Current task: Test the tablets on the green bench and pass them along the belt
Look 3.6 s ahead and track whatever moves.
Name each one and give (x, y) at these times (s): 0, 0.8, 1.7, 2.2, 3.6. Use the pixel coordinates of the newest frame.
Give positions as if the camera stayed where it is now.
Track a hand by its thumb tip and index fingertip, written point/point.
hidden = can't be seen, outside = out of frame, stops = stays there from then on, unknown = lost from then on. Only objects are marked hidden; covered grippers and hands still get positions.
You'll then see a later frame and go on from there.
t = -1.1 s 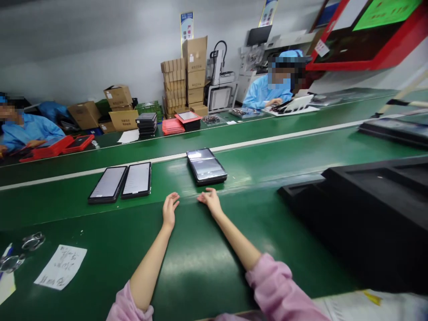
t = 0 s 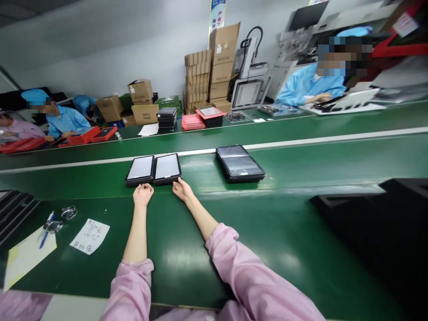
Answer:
black tablet with white label: (140, 169) (169, 220) (170, 228) stops
black tablet with white label: (167, 168) (219, 225) (224, 237) stops
left hand: (142, 184)/(143, 186) (174, 270)/(173, 264) (166, 265)/(158, 241) (159, 253)/(149, 232) (169, 221)/(170, 210)
right hand: (177, 177)/(180, 181) (255, 258)/(247, 271) (253, 264)/(240, 250) (224, 259)/(218, 242) (222, 239)/(218, 223)

